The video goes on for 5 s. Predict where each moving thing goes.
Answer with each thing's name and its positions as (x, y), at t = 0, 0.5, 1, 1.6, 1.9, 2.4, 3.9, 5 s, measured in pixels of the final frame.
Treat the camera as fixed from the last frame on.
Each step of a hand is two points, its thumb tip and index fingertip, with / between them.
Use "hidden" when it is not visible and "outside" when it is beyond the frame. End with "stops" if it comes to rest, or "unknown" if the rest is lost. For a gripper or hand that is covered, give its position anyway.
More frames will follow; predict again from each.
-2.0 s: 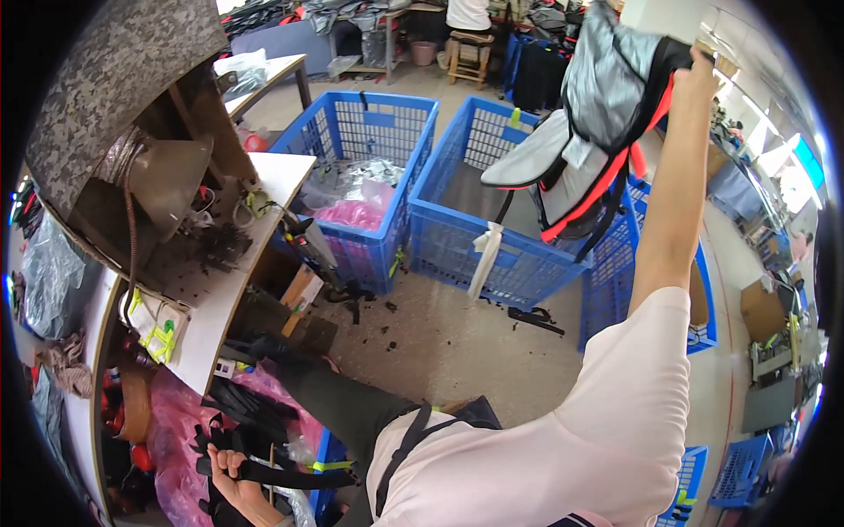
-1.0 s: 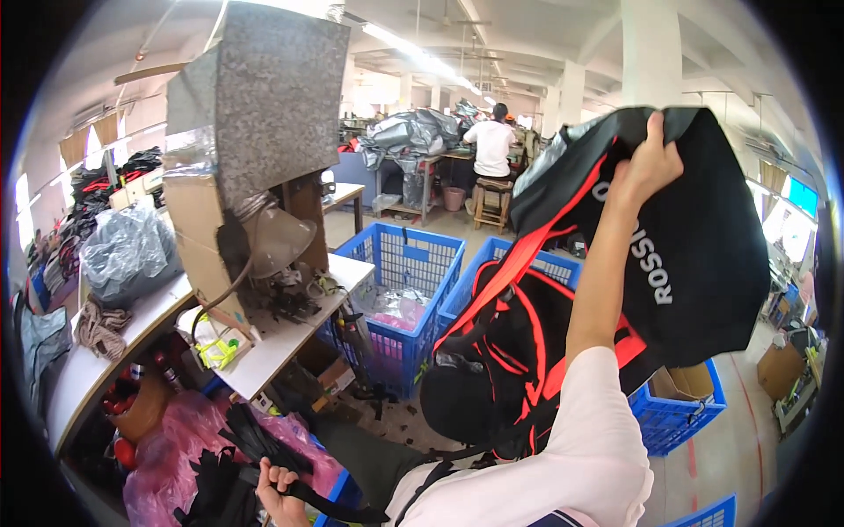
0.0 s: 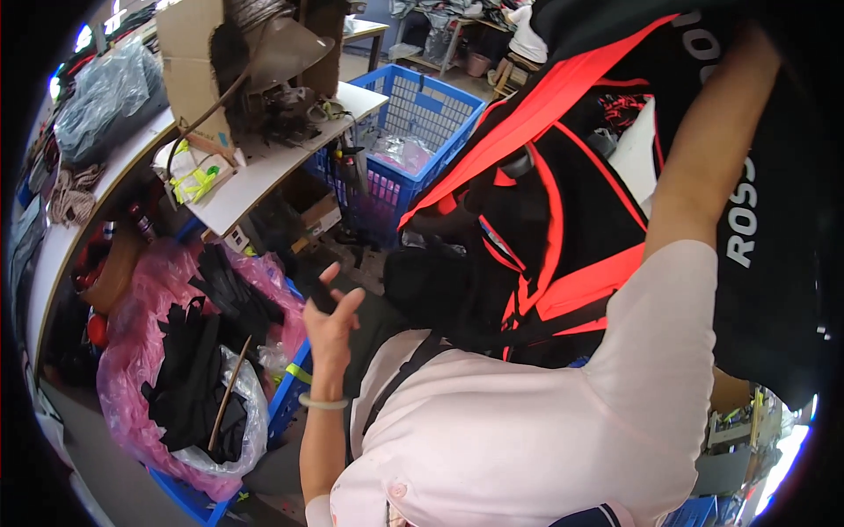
black and red backpack with silver lining: hidden (586, 200) (616, 221) (589, 229) (383, 331) (263, 473) (364, 312) (376, 299)
long black fabric strap: (323, 296) (373, 261) (403, 273) (294, 279) (228, 332) outside (264, 357) hidden
left hand: (362, 294)/(339, 269) (406, 269)/(396, 252) (427, 275)/(409, 257) (322, 271)/(318, 256) (253, 309)/(226, 288) (202, 519)/(161, 525) (274, 366)/(256, 345) (38, 285)/(53, 261)

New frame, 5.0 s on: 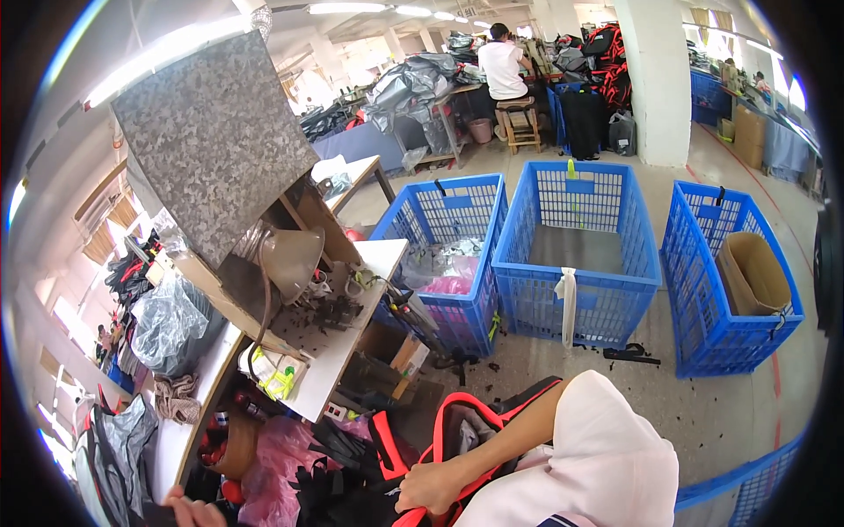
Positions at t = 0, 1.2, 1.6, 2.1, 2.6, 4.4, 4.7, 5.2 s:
black and red backpack with silver lining: (442, 448) (442, 458) (442, 457) (444, 457) (443, 458) outside (324, 516) (239, 498)
long black fabric strap: (161, 515) (365, 484) (366, 484) (368, 484) (370, 487) hidden hidden outside
left hand: (175, 503)/(182, 490) (353, 471)/(358, 469) stops
right hand: (435, 508)/(417, 509) (440, 507)/(424, 507) (438, 506)/(423, 506) (438, 507)/(426, 507) (439, 508)/(422, 510) (334, 456)/(314, 460) (276, 399)/(269, 397) (220, 357)/(225, 356)

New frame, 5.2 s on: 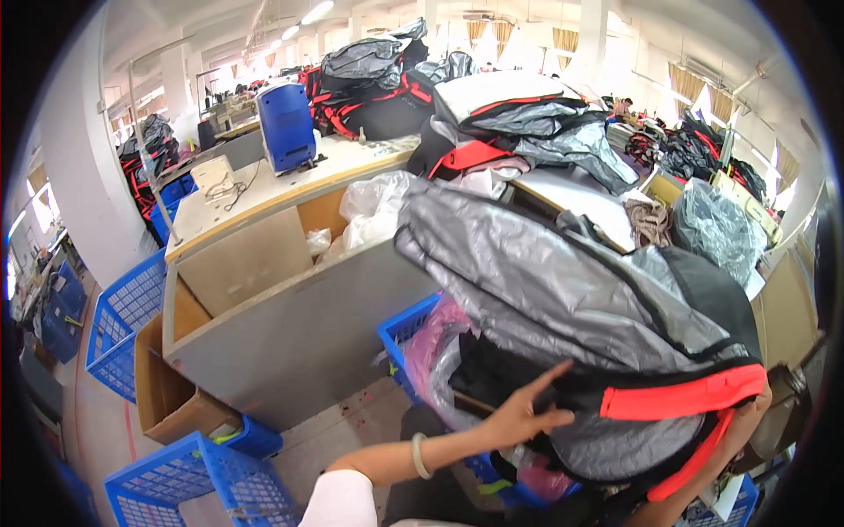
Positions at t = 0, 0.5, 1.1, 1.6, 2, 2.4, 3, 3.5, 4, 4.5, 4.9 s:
black and red backpack with silver lining: (593, 329) (532, 132) (382, 103) stops
long black fabric strap: (547, 398) (497, 125) (319, 298) (321, 289) (394, 279) (587, 364) (599, 505) (623, 524) (619, 524) outside (553, 493)
left hand: (571, 419)/(570, 362) (517, 126)/(503, 106) (355, 278)/(348, 276) (349, 273)/(348, 270) (392, 253)/(399, 254) (589, 330)/(595, 344) (627, 458)/(621, 472) (654, 488)/(642, 503) (655, 499)/(637, 514) outside (563, 506)/(560, 496)
right hand: (752, 386)/(746, 381) (601, 13)/(615, 26) (442, 114)/(442, 95) (430, 159)/(431, 153) (415, 284)/(411, 286) (585, 394)/(598, 398) outside outside outside/(608, 525) outside (548, 509)/(577, 489)

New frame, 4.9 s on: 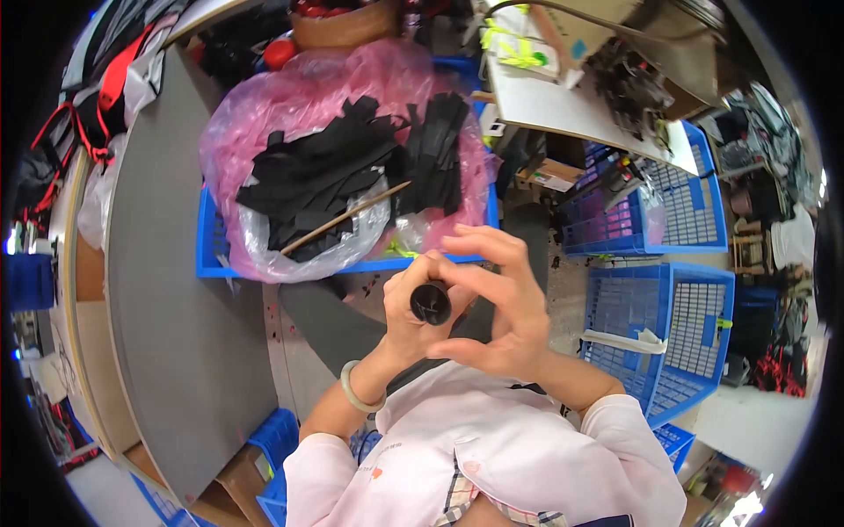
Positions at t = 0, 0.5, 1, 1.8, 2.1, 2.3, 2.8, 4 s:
long black fabric strap: (430, 303) (437, 290) (497, 250) (441, 267) (414, 266) (436, 233) (434, 144) hidden
left hand: (471, 293)/(452, 286) (433, 294)/(427, 280) (488, 272)/(482, 273) (459, 282)/(472, 291) (437, 280)/(451, 289) (447, 262)/(456, 268) (294, 296)/(279, 286) (318, 277)/(311, 275)
right hand: (437, 341)/(446, 290) (472, 288)/(473, 284) (561, 231)/(548, 218) (428, 213)/(439, 227) (411, 229)/(422, 240) (434, 204)/(449, 213) (416, 149)/(418, 148) (335, 249)/(337, 239)

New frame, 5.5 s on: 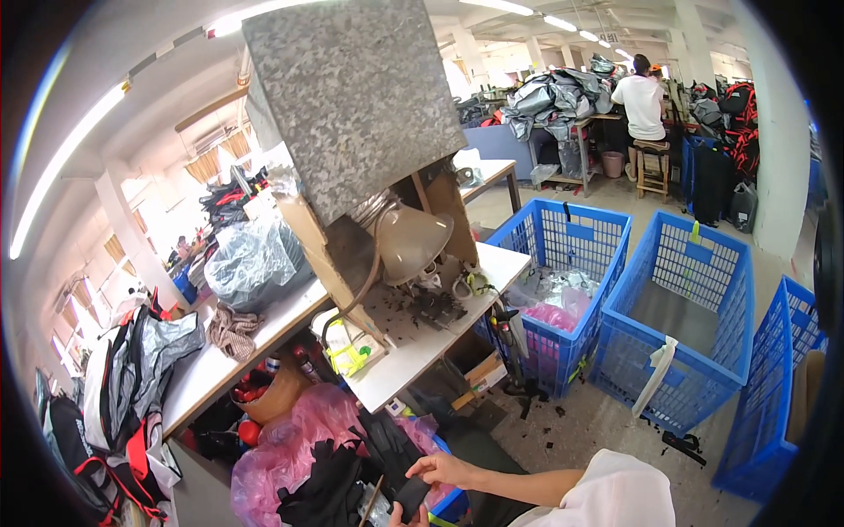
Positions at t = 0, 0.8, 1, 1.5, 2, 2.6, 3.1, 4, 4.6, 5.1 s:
small black piece with clear plastic wrapper: (411, 497) (444, 468) (439, 474) (423, 483) (410, 500) (423, 489) (415, 499) (397, 511) (394, 508) (385, 503)
left hand: (400, 508)/(410, 500) (454, 474)/(445, 466) (437, 473)/(442, 475) (425, 491)/(424, 491) (414, 509)/(415, 509) (421, 488)/(422, 491) (422, 505)/(421, 505) (399, 516)/(397, 513) (394, 515)/(392, 512) (385, 512)/(387, 509)
right hand: (421, 481)/(407, 476) (451, 463)/(449, 461) (442, 470)/(440, 467) (428, 491)/(434, 490) (415, 504)/(420, 506) (431, 484)/(431, 484) (425, 498)/(419, 491) (406, 509)/(403, 506) (395, 501)/(392, 490) (391, 495)/(387, 481)

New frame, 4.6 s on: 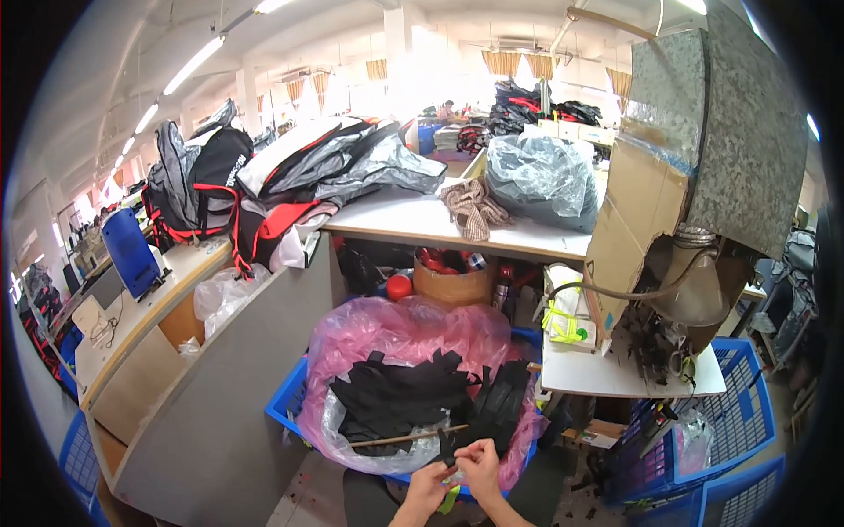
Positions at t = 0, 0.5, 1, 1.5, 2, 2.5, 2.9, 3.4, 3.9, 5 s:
small black piece with clear plastic wrapper: (451, 464) (453, 455) (431, 449) (428, 461) (389, 470) (396, 463) (415, 452) (428, 457) (432, 486) (393, 465)
left hand: (443, 467)/(445, 464) (445, 462)/(449, 461) (425, 453)/(433, 451) (427, 451)/(434, 458) (388, 453)/(394, 462) (388, 455)/(397, 462) (411, 453)/(416, 463) (422, 459)/(425, 465) (422, 472)/(426, 480) (384, 473)/(392, 481)
right hand: (459, 460)/(469, 451) (465, 455)/(477, 443) (445, 451)/(452, 443) (432, 463)/(436, 458) (399, 472)/(396, 460) (405, 460)/(405, 444) (424, 462)/(430, 445) (450, 461)/(434, 449) (430, 470)/(414, 464) (401, 460)/(396, 441)

